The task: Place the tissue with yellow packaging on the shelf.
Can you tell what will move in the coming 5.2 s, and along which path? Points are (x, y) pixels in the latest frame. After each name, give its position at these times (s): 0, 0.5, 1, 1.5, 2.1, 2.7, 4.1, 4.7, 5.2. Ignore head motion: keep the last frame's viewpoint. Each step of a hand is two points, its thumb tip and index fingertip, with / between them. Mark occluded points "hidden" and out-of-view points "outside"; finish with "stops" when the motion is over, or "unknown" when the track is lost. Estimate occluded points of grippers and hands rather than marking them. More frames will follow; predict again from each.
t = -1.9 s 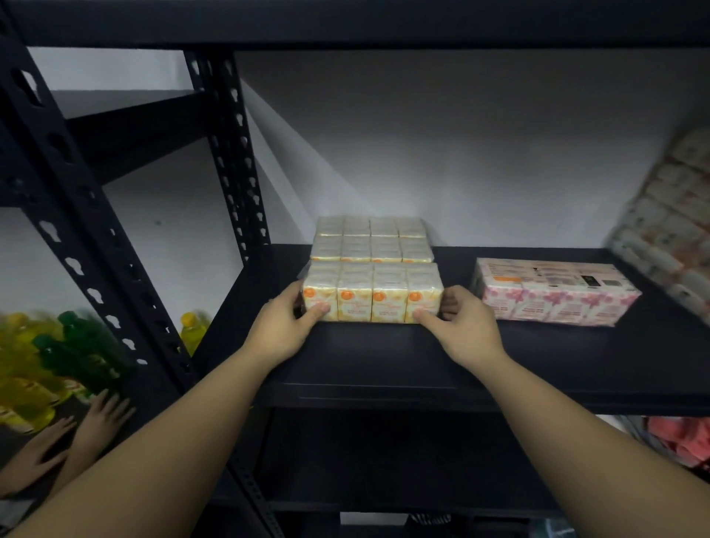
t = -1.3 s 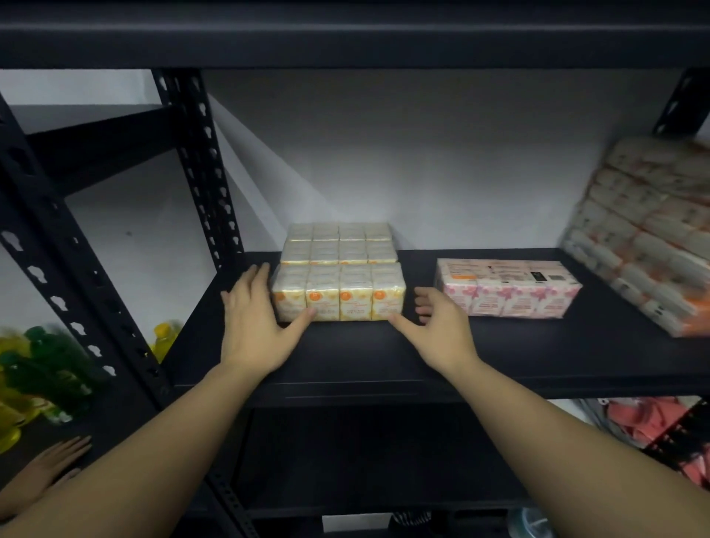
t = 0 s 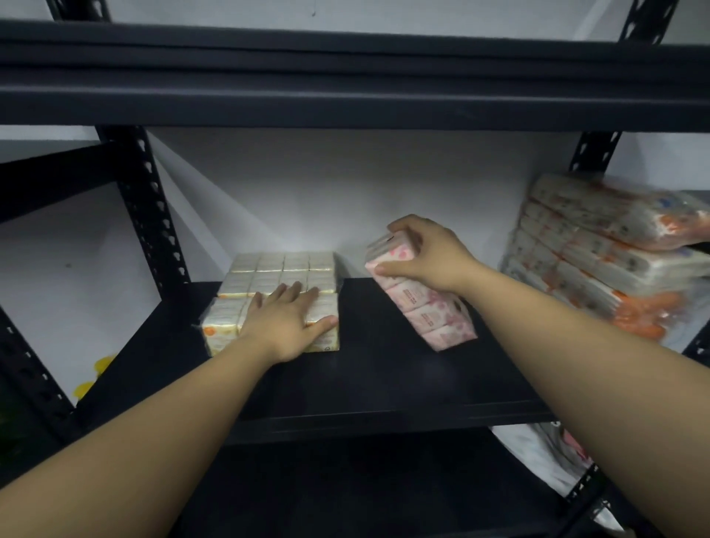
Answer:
pink tissue multipack: (422, 294) (463, 297) (509, 314) (467, 342) (435, 351) (437, 350) (425, 328) (392, 285) (383, 273)
left hand: (333, 314)/(315, 285) (444, 330)/(425, 279) (478, 326)/(470, 288) (447, 328)/(448, 300) (446, 351)/(450, 333) (437, 320)/(444, 302) (364, 325)/(350, 282) (333, 316)/(313, 276) (332, 315)/(315, 275)
right hand: (377, 270)/(388, 230) (464, 275)/(480, 245) (546, 317)/(569, 285) (494, 358)/(514, 328) (469, 316)/(486, 315) (442, 357)/(468, 332) (407, 344)/(417, 296) (376, 299)/(383, 263) (369, 287)/(376, 255)

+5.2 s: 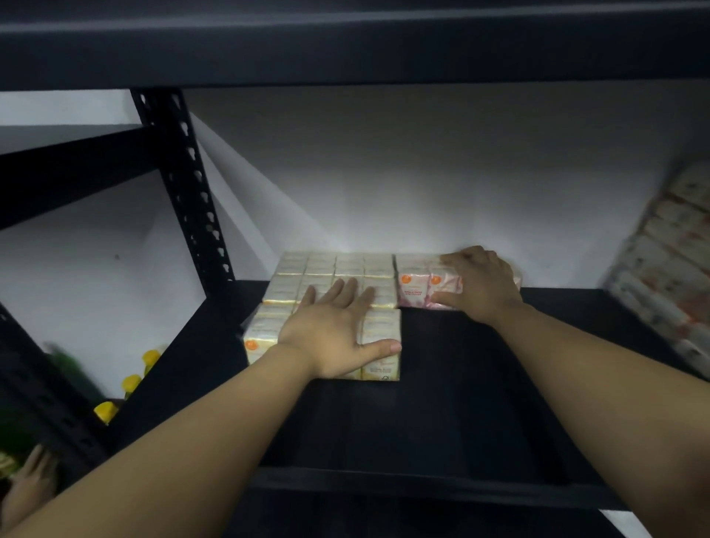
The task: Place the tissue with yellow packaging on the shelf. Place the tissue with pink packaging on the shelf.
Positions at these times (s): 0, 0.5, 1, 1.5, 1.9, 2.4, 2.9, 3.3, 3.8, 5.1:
left hand: (397, 342)/(373, 284) (398, 344)/(374, 293) (421, 448)/(400, 377) outside outside outside outside outside outside outside
right hand: (435, 298)/(445, 259) (439, 371)/(453, 336) (464, 497)/(471, 443) outside outside outside outside outside outside outside

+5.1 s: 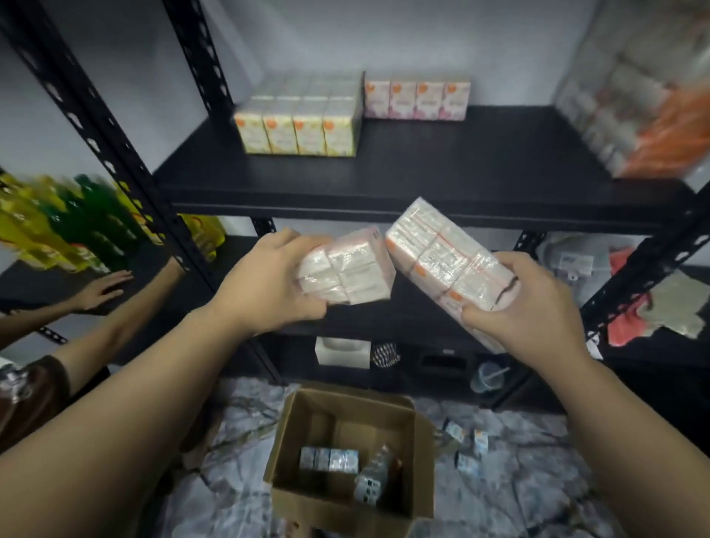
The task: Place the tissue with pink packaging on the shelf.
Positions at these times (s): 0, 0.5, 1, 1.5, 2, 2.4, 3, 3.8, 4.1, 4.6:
pink tissue multipack: (455, 272) (446, 158) (427, 160) (442, 156) (433, 140) (428, 125) (413, 106) (414, 91) stops
pink tissue multipack: (327, 272) (306, 156) (295, 150) (294, 146) (299, 150) (298, 148) (297, 149) (300, 154) (325, 159) (437, 161)
left hand: (322, 305)/(333, 241) (303, 184)/(324, 124) (326, 182)/(329, 124) (375, 147)/(370, 123) (380, 141)/(373, 133) (376, 142)/(372, 130) (378, 140)/(372, 129) (371, 160)/(372, 129) (392, 166)/(396, 128) (521, 162)/(519, 128)
right hand: (462, 310)/(485, 262) (455, 189)/(481, 144) (435, 175)/(461, 153) (454, 171)/(462, 142) (454, 149)/(441, 114) (398, 141)/(407, 102) (390, 125)/(406, 93) (399, 156)/(407, 160) (428, 158)/(433, 160) (540, 181)/(542, 184)

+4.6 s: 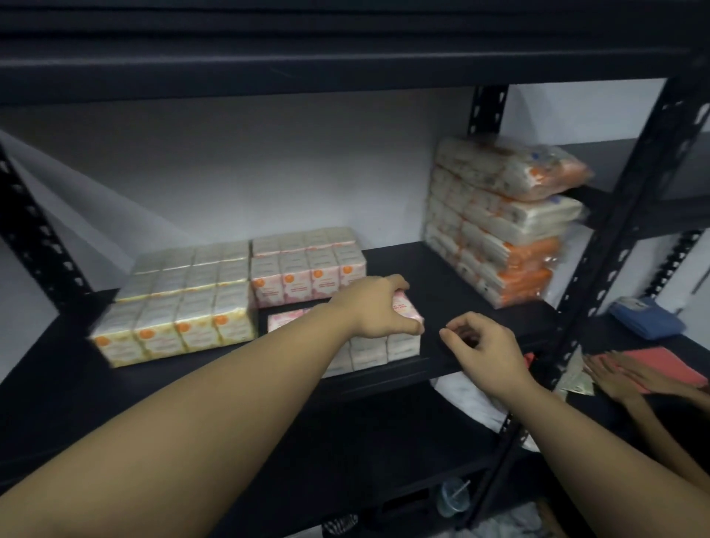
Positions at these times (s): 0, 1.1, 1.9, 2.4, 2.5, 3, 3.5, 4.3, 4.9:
pink tissue multipack: (346, 336) (349, 352) (352, 318) (352, 336) (352, 334) (347, 346) (349, 345) (338, 335) (331, 331)
left hand: (424, 326)/(409, 286) (325, 294)/(299, 282) (327, 332)/(309, 297) (326, 339)/(314, 296) (327, 347)/(316, 303) (339, 350)/(339, 321) (342, 305)/(350, 288) (307, 348)/(295, 313) (222, 335)/(209, 301)
right hand: (444, 332)/(447, 335) (355, 380)/(370, 308) (377, 328)/(401, 297) (382, 340)/(408, 318) (381, 330)/(405, 307) (371, 310)/(384, 307) (331, 369)/(362, 312) (378, 303)/(386, 288) (309, 348)/(309, 294)

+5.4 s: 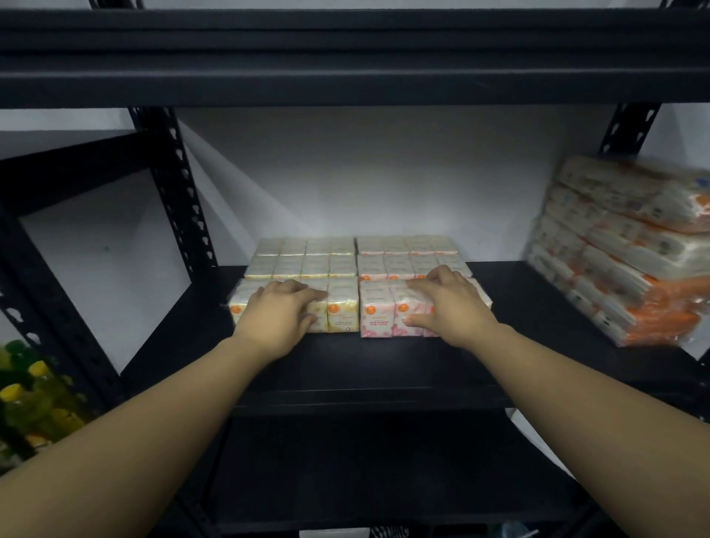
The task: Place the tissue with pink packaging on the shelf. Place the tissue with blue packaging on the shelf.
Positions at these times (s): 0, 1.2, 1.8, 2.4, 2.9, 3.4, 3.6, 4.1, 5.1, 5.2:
left hand: (314, 315)/(323, 291) (339, 314)/(330, 262) (339, 312)/(331, 261) (341, 314)/(334, 262) (349, 362)/(326, 313) (369, 532)/(342, 467) outside outside outside outside
right hand: (406, 319)/(409, 280) (392, 260)/(436, 240) (385, 253)/(406, 245) (366, 317)/(377, 264) (392, 343)/(403, 311) (416, 516)/(425, 460) outside outside outside outside

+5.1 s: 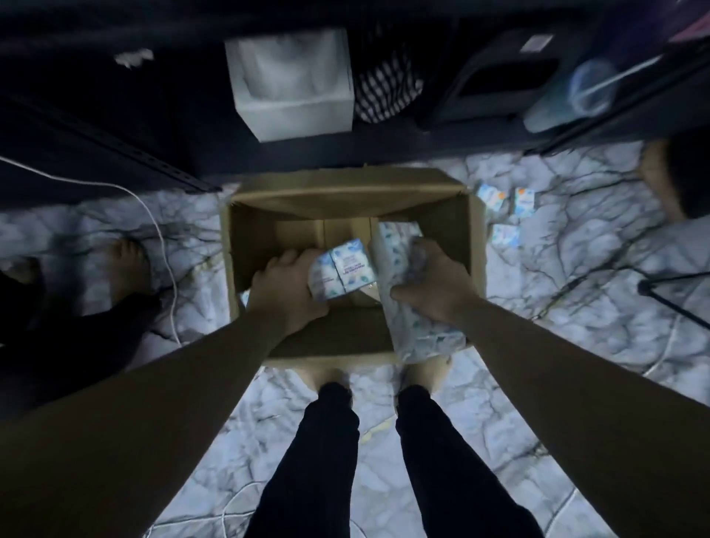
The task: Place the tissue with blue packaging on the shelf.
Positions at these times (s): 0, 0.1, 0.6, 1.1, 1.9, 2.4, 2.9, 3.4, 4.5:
blue tissue multipack: (314, 280) (307, 283) (216, 442) hidden hidden hidden hidden hidden hidden
blue tissue multipack: (415, 292) (427, 296) outside hidden hidden hidden hidden hidden hidden
left hand: (328, 312)/(321, 254) (323, 323)/(314, 255) outside/(187, 349) unknown

